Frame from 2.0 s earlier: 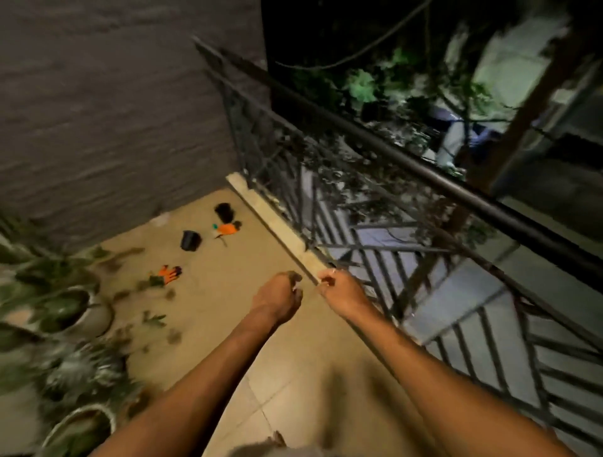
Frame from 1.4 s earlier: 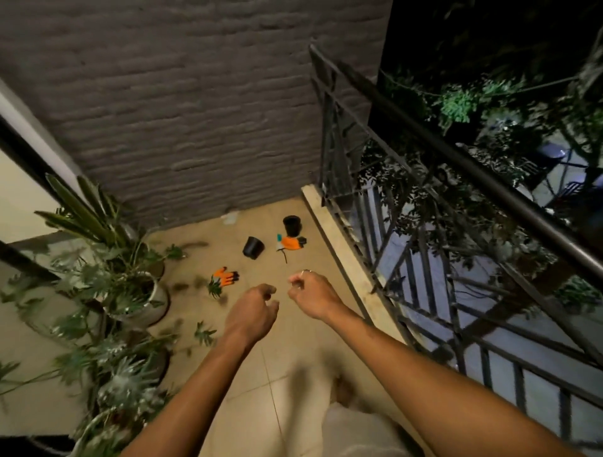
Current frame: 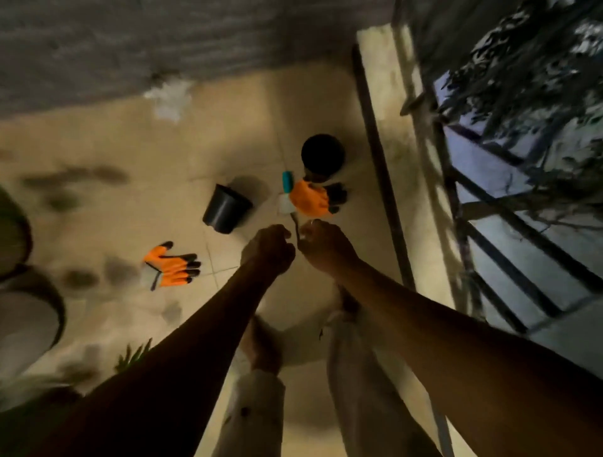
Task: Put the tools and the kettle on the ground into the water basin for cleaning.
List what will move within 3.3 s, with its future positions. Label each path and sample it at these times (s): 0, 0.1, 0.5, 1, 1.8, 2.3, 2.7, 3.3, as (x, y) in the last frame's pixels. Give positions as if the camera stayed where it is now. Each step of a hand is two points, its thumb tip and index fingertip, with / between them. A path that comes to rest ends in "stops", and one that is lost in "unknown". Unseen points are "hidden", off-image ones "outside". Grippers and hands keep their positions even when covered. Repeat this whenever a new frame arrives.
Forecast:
left hand: (287, 242)/(288, 231) (288, 233)/(288, 223) (284, 236)/(286, 228) (271, 238)/(275, 226) unknown
right hand: (299, 238)/(301, 236) (296, 232)/(300, 229) (289, 220)/(296, 217) (299, 230)/(303, 231) unknown

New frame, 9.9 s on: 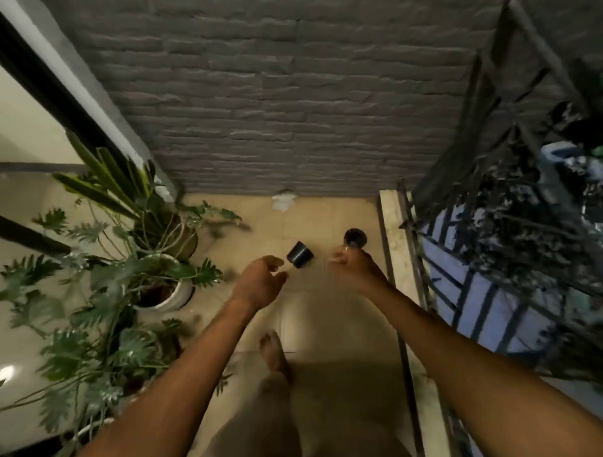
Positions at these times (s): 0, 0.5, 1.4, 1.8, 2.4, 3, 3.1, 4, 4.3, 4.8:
orange and grey work glove: (347, 263) (347, 263) (346, 263) (326, 273) (301, 277) (279, 289) (268, 290) (259, 307) (260, 291) (260, 233)
orange and grey work glove: (257, 279) (257, 279) (257, 279) (257, 279) (257, 279) (257, 279) (257, 279) (259, 280) (267, 269) (272, 217)
left hand: (284, 275)/(280, 267) (276, 272)/(275, 269) (307, 284)/(306, 281) (312, 269)/(309, 262) (298, 262)/(300, 266) (276, 262)/(281, 272) (269, 270)/(273, 275) (250, 296)/(251, 299) (252, 278)/(256, 282) (256, 220)/(265, 222)
right hand: (331, 261)/(329, 252) (311, 263)/(313, 262) (332, 262)/(333, 261) (330, 258)/(331, 259) (305, 263)/(304, 258) (275, 278)/(271, 278) (273, 284)/(263, 282) (256, 281)/(259, 270) (263, 257)/(266, 265) (274, 204)/(279, 202)

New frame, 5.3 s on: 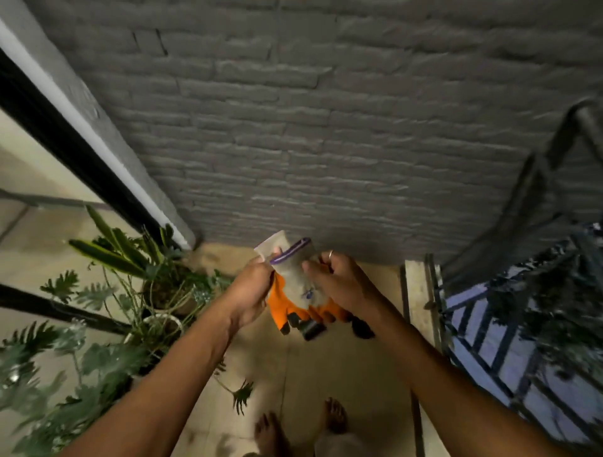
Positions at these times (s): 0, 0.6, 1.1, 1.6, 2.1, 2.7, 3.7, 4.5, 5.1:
orange and grey work glove: (279, 290) (301, 181) hidden hidden hidden hidden hidden hidden hidden
orange and grey work glove: (306, 287) (339, 180) (275, 98) (316, 57) (330, 66) (325, 32) (350, 7) outside (332, 9)
left hand: (283, 253)/(300, 259) (321, 109)/(345, 124) outside unknown
right hand: (304, 262)/(305, 271) (326, 114)/(314, 99) outside outside outside outside outside outside outside

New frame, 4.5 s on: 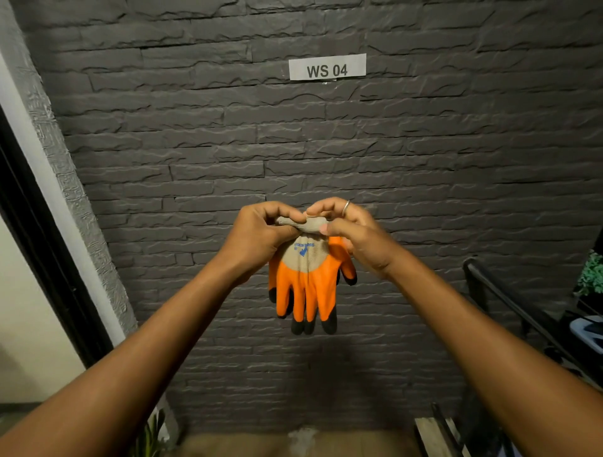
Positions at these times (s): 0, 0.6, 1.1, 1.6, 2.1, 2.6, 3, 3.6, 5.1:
orange and grey work glove: (307, 269) (306, 272) (303, 266) (301, 256) (306, 253) (306, 247) (307, 250) (303, 268) (325, 273)
left hand: (296, 230)/(303, 221) (302, 233)/(304, 220) (296, 239)/(297, 222) (303, 234)/(302, 223) (304, 214)/(314, 239) (302, 248)/(307, 225) (304, 238)/(307, 234) (313, 286)/(312, 292) (329, 263)/(337, 275)
right hand: (318, 228)/(307, 215) (313, 243)/(308, 225) (309, 234)/(305, 222) (311, 233)/(308, 213) (315, 239)/(312, 223) (316, 228)/(312, 214) (312, 242)/(305, 228) (305, 248)/(300, 248) (346, 264)/(339, 247)

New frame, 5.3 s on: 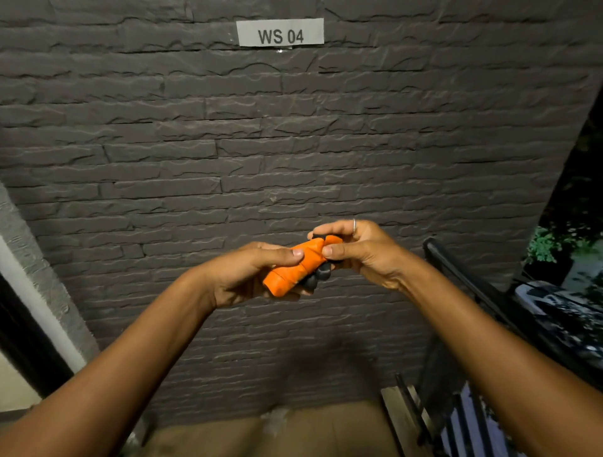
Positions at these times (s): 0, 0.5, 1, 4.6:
orange and grey work glove: (300, 266) (365, 328) hidden hidden
left hand: (301, 258)/(315, 269) (374, 328)/(388, 329) unknown
right hand: (325, 254)/(315, 234) (401, 303)/(389, 287) unknown

